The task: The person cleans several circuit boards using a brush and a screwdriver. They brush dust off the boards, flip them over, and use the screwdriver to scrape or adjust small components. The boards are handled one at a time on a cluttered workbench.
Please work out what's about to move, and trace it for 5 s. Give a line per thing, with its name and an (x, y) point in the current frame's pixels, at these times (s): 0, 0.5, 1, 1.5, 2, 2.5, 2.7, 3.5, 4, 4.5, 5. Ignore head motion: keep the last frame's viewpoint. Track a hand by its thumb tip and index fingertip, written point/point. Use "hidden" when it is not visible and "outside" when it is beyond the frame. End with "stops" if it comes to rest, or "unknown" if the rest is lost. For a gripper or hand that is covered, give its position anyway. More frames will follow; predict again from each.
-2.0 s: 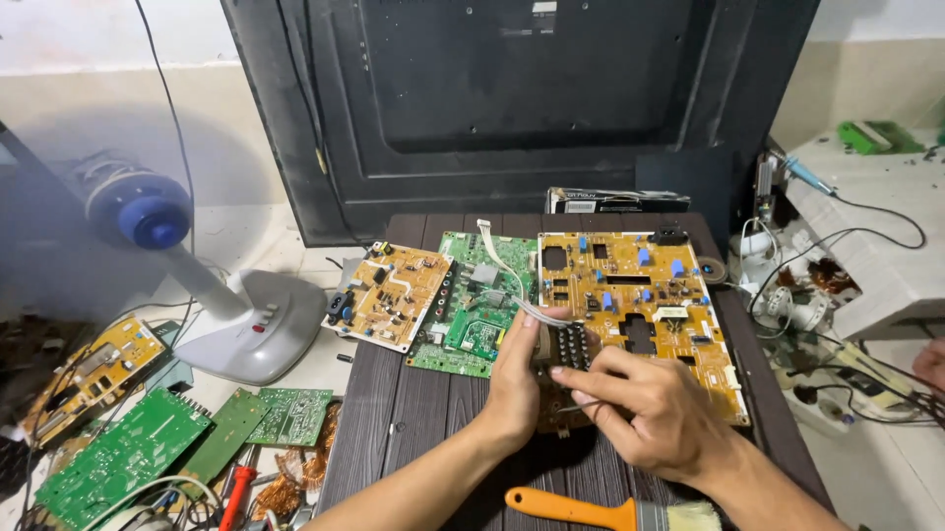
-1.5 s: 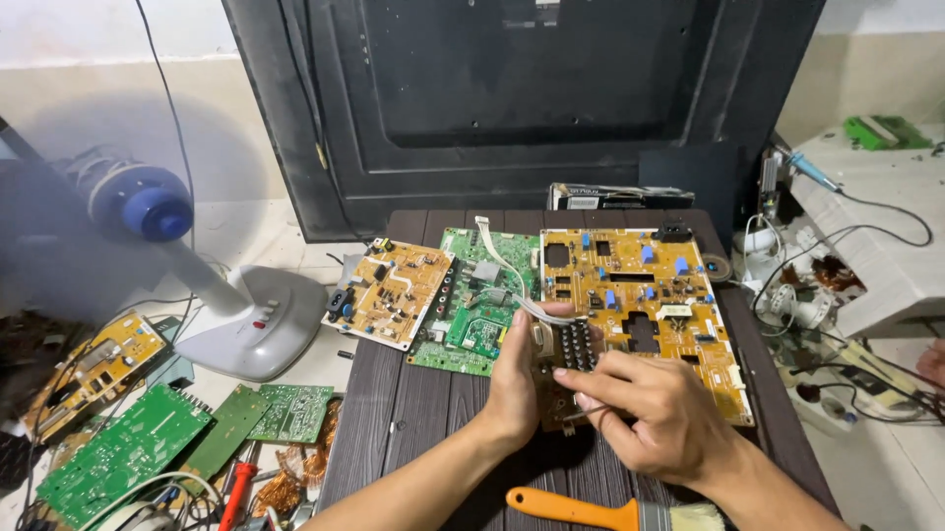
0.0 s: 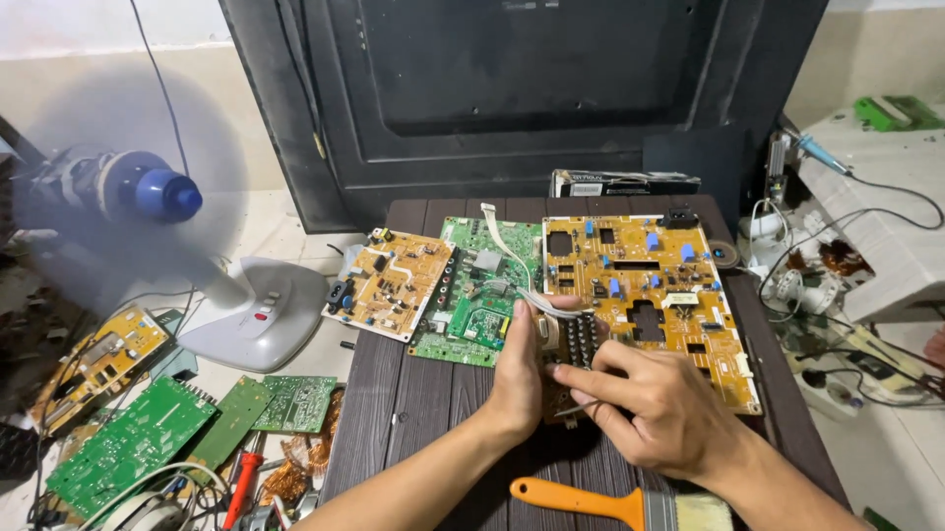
green-handled screwdriver: (583, 409) (618, 391) (620, 389) (604, 344) (591, 361) (587, 357) (589, 356) (618, 356) (639, 335) (639, 331) (646, 340)
left hand: (519, 304)/(579, 309) (519, 302)/(582, 309) (536, 306)/(585, 309) (543, 306)/(589, 311) (540, 304)/(584, 303) (543, 306)/(593, 272) (545, 313)/(597, 281) (547, 312)/(599, 281) (546, 311)/(598, 300) (548, 303)/(601, 312) (543, 299)/(595, 311)
right hand: (583, 396)/(555, 372) (605, 372)/(585, 336) (627, 352)/(620, 344) (617, 352)/(606, 340) (615, 373)/(593, 358) (616, 380)/(593, 359) (620, 375)/(597, 358) (639, 360)/(625, 348) (651, 344)/(642, 334) (642, 341)/(646, 329) (639, 345)/(641, 345)

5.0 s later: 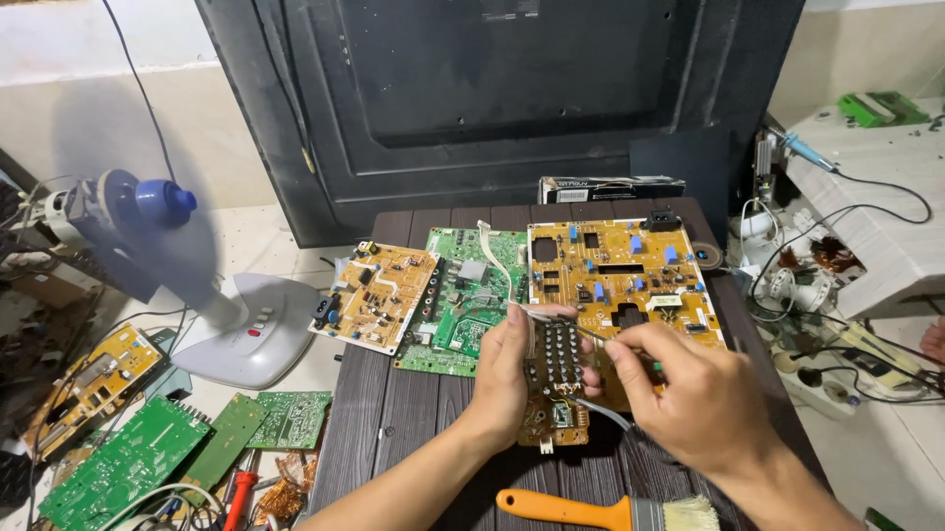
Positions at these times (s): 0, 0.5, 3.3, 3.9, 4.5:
small brown circuit board with black buttons and cables: (557, 382) (558, 381) (537, 332) (521, 311) (525, 307)
green-handled screwdriver: (620, 345) (712, 335) (585, 439) stops
left hand: (519, 307)/(574, 317) (547, 330)/(574, 311) (506, 309)/(505, 261) (496, 295)/(505, 241) (503, 293)/(531, 259)
right hand: (617, 349)/(621, 349) (680, 325)/(671, 312) (820, 471)/(817, 445) (542, 342)/(535, 319) (548, 332)/(545, 312)

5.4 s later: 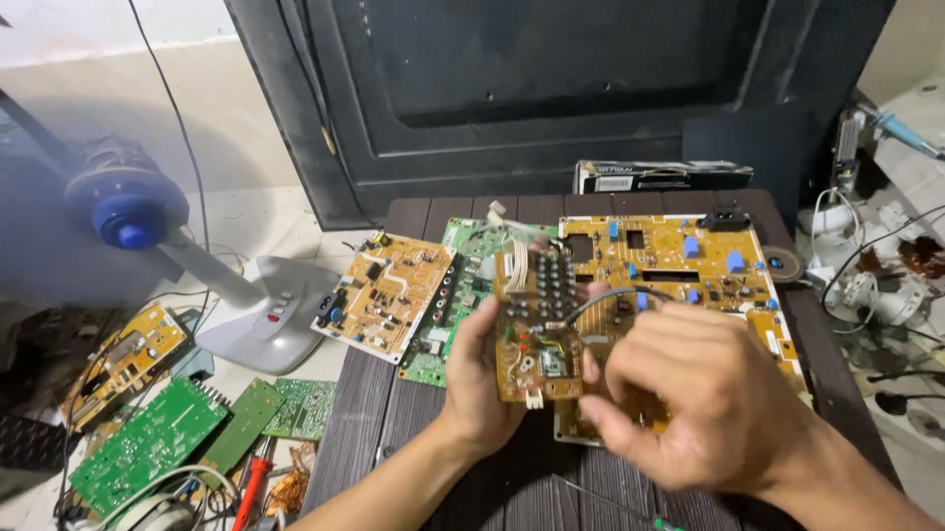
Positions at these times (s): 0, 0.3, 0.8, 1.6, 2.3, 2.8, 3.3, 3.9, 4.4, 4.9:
small brown circuit board with black buttons and cables: (537, 324) (533, 315) (517, 328) (535, 330) (539, 332) (538, 334) (530, 333) (514, 324) stops
orange-handled paintbrush: outside outside outside (670, 406) (622, 461) (667, 375) (635, 458) (631, 461) (640, 410) (614, 459)
left hand: (495, 296)/(566, 273) (493, 294)/(537, 247) (486, 306)/(510, 260) (487, 296)/(572, 302) (485, 303)/(576, 312) (485, 302)/(577, 309) (477, 301)/(578, 311) (461, 296)/(558, 297) (467, 294)/(555, 293) (461, 298)/(568, 303)
right hand: (579, 397)/(621, 403) (591, 422)/(622, 422) outside/(658, 520) (618, 414)/(645, 395) (582, 431)/(576, 414) (635, 364)/(613, 356) (593, 413)/(576, 402) (594, 445)/(567, 420) (614, 395)/(589, 391) (598, 426)/(573, 416)

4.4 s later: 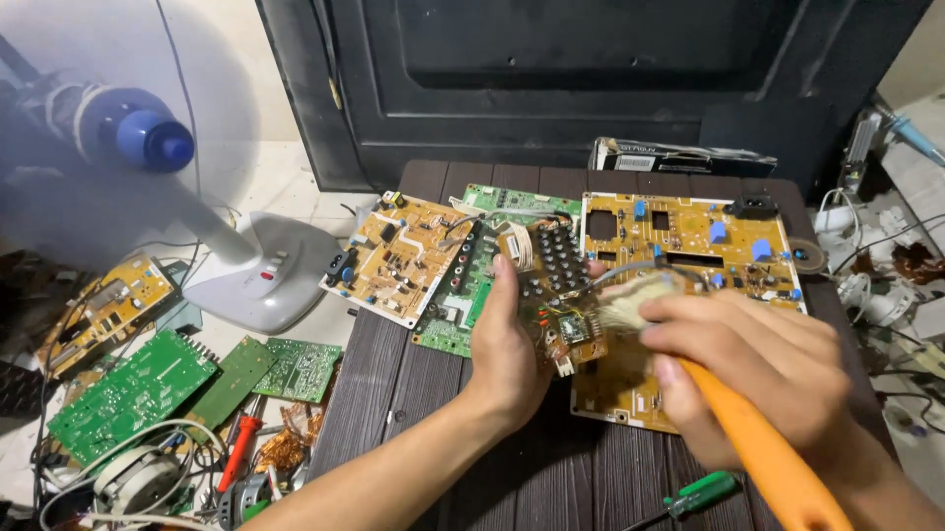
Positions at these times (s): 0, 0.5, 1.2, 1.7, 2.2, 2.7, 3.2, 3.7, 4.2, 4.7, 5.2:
small brown circuit board with black buttons and cables: (554, 295) (551, 293) (552, 299) (563, 299) (565, 299) (563, 296) (567, 303) (567, 297) (565, 301) (569, 302) (570, 311)
orange-handled paintbrush: (701, 381) (672, 429) (679, 400) (668, 450) (698, 370) (660, 435) (711, 387) (677, 397) (680, 420) (707, 359) (680, 388)
left hand: (500, 255)/(590, 261) (494, 259)/(604, 272) (483, 268)/(629, 301) (492, 270)/(618, 287) (501, 273)/(633, 294) (508, 268)/(624, 302) (519, 269)/(582, 264) (527, 273)/(552, 253) (530, 270)/(612, 271) (526, 267)/(606, 313) (533, 276)/(623, 312)
right hand: (664, 366)/(634, 360) (648, 395)/(618, 384) (647, 385)/(626, 376) (630, 415)/(609, 401) (660, 355)/(638, 345) (637, 397)/(607, 380) (670, 368)/(643, 360) (651, 368)/(627, 353) (647, 397)/(622, 375) (664, 344)/(637, 326) (653, 353)/(632, 334)

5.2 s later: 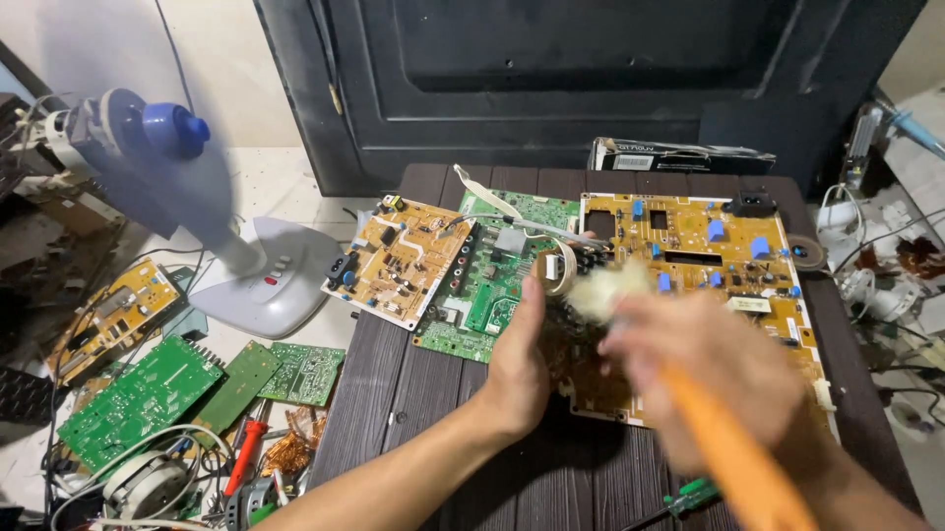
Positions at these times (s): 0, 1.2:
orange-handled paintbrush: (675, 383) (655, 435)
left hand: (529, 275)/(620, 310) (525, 284)/(609, 258)
right hand: (648, 350)/(627, 331) (636, 424)/(610, 414)

